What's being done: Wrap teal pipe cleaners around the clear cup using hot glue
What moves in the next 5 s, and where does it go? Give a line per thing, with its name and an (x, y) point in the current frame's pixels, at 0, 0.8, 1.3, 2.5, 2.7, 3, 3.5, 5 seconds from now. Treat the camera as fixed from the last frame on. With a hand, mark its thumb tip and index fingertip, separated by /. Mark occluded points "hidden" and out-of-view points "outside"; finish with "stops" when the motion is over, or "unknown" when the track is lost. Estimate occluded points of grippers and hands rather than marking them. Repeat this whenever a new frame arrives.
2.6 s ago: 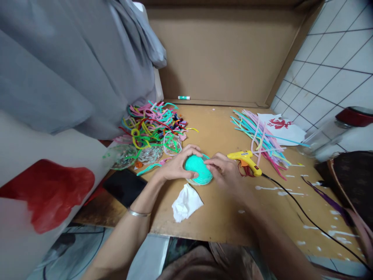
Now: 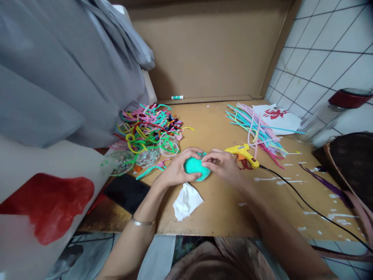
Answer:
yellow hot glue gun: (241, 151) (241, 151) (241, 151) (241, 151) (241, 151) (241, 151) (241, 151) (230, 148)
left hand: (203, 176)/(200, 161) (202, 176)/(199, 157) (201, 176)/(199, 158) (199, 164)/(199, 162) (199, 163)/(199, 161) (203, 173)/(199, 160) (202, 175)/(197, 156) (200, 178)/(197, 157)
right hand: (203, 164)/(201, 166) (205, 162)/(200, 165) (205, 162)/(200, 165) (204, 163)/(200, 165) (204, 163)/(200, 165) (203, 162)/(200, 164) (221, 153)/(220, 154) (228, 155)/(239, 155)

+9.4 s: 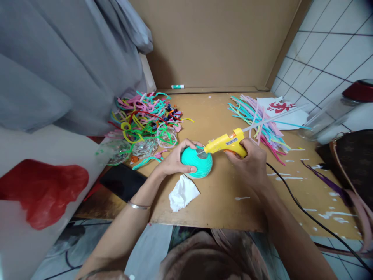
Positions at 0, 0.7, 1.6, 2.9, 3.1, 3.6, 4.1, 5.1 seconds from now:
yellow hot glue gun: (228, 142) (227, 143) (228, 143) (241, 136) (247, 138) (242, 144) (247, 146) (247, 146)
right hand: (229, 149)/(237, 152) (228, 150)/(237, 153) (229, 150)/(238, 153) (235, 143)/(246, 150) (242, 143)/(251, 147) (235, 146)/(241, 143) (199, 153)/(198, 156) (199, 155)/(198, 156)

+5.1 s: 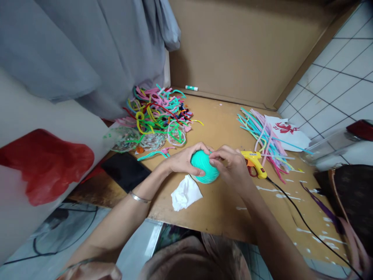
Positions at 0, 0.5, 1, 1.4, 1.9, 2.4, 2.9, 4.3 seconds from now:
clear cup wrapped in teal pipe cleaners: (205, 166) (205, 167) (206, 167) (207, 166) (206, 165) (207, 164) (207, 164) (206, 156)
yellow hot glue gun: (253, 159) (253, 159) (253, 159) (253, 159) (253, 159) (253, 159) (250, 157) (242, 149)
left hand: (204, 177)/(208, 157) (204, 177)/(208, 154) (206, 179)/(209, 157) (207, 173)/(213, 159) (204, 170)/(212, 158) (204, 169)/(211, 157) (206, 170)/(207, 155) (206, 169)/(208, 148)
right hand: (210, 158)/(208, 160) (212, 160)/(209, 153) (212, 160)/(210, 152) (213, 158)/(212, 151) (213, 155)/(213, 151) (217, 155)/(217, 153) (245, 157)/(259, 160) (241, 156)/(245, 153)

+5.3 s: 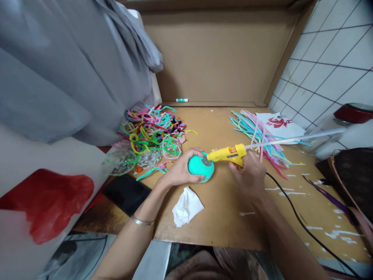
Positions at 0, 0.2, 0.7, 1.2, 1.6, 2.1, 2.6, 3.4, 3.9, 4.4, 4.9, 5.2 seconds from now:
yellow hot glue gun: (230, 154) (230, 154) (231, 153) (231, 154) (231, 153) (232, 154) (231, 154) (233, 152) (248, 160) (250, 167) (240, 168) (253, 171)
right hand: (235, 161)/(233, 154) (235, 161)/(233, 156) (235, 161)/(233, 154) (236, 162)/(233, 156) (236, 161)/(234, 155) (236, 161)/(233, 155) (236, 161)/(233, 155) (236, 160)/(236, 158) (243, 166)/(251, 162) (248, 172)/(257, 174) (246, 149)/(242, 153) (248, 128)/(249, 128)

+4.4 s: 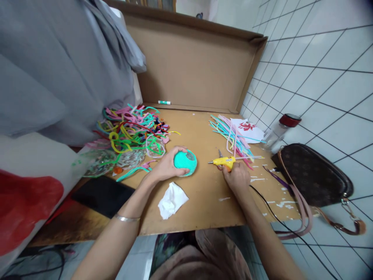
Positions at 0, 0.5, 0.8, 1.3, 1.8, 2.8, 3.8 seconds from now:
teal pipe cleaner: hidden hidden hidden hidden (224, 109) hidden (237, 142)
right hand: (224, 166)/(232, 167) (222, 146)/(219, 149) (223, 129)/(225, 130) (225, 125)/(224, 123) (226, 111)/(226, 109) unknown

